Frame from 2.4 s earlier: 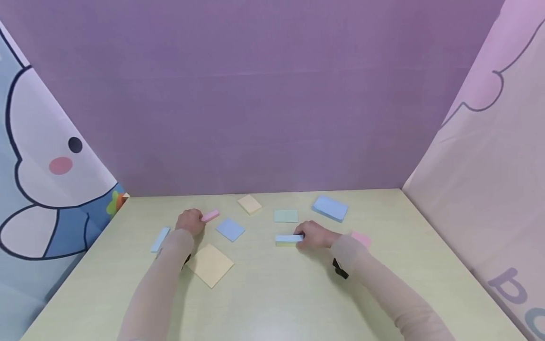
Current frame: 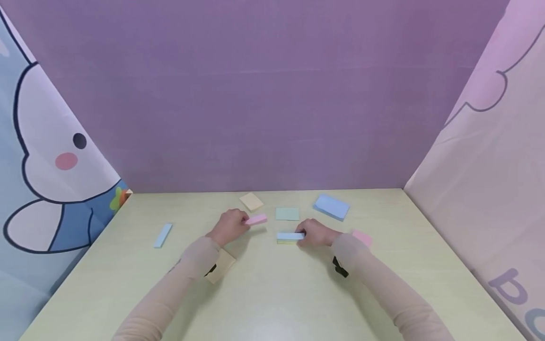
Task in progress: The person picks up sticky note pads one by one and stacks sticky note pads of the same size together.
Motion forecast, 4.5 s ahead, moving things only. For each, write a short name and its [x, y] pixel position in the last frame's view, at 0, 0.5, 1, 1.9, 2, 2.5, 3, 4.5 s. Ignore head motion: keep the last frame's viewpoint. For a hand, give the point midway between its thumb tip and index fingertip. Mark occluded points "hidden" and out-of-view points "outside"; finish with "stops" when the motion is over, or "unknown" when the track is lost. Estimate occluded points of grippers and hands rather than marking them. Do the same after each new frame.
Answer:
narrow pink sticky note pad: [255, 221] [261, 223] [270, 225] [277, 228] [278, 228] [285, 229] [291, 230] [292, 234]
left hand: [247, 224] [253, 226] [263, 228] [269, 231] [270, 231] [277, 231] [282, 232] [283, 236]

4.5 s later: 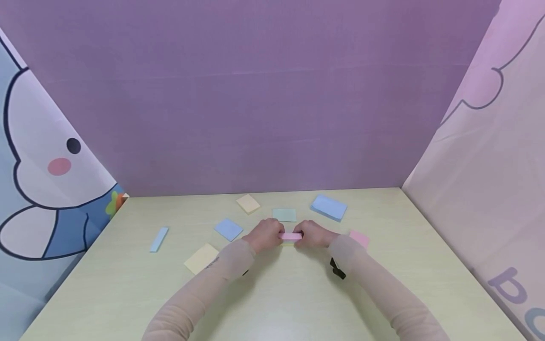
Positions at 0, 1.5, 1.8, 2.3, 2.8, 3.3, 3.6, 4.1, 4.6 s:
left hand: [280, 238] [276, 239] [276, 240] [273, 238] [246, 227] [197, 221] [177, 227] [159, 238] [154, 243]

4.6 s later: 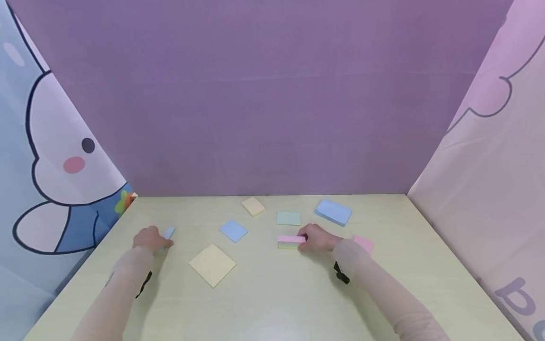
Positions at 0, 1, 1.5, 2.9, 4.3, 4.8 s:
narrow light blue sticky note pad: [166, 238] [166, 237] [169, 236] [171, 236] [196, 233] [203, 233]
left hand: [161, 242] [162, 242] [163, 242] [162, 243] [189, 238] [198, 237]

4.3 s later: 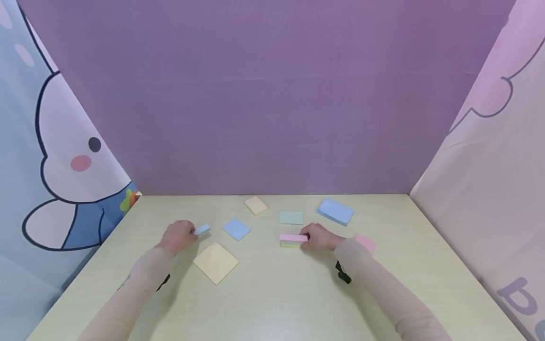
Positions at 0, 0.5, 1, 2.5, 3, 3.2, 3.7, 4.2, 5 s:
narrow light blue sticky note pad: [199, 231] [206, 231] [216, 232] [236, 234] [242, 234] [246, 233] [254, 234] [261, 234] [274, 234]
left hand: [193, 236] [201, 235] [211, 236] [229, 239] [237, 237] [241, 237] [249, 237] [256, 237] [270, 237]

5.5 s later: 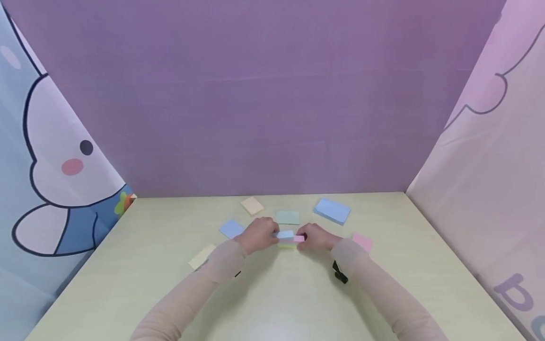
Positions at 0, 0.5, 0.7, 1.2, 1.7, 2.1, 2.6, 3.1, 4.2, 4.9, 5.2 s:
left hand: [277, 238] [283, 237] [285, 238] [287, 239] [288, 239] [288, 240] [285, 240] [281, 241] stops

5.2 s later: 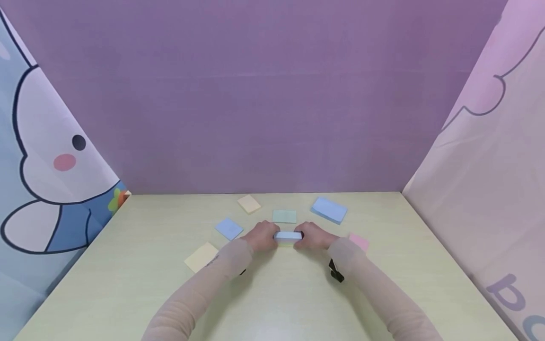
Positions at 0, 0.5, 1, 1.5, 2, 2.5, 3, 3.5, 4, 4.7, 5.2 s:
left hand: [275, 242] [274, 242] [274, 242] [276, 245] [275, 244] [274, 243] [274, 243] [266, 240] [266, 243] [266, 265] [267, 270]
right hand: [292, 245] [292, 244] [292, 245] [292, 244] [292, 244] [292, 244] [292, 244] [296, 240] [326, 230] [355, 243] [351, 246]

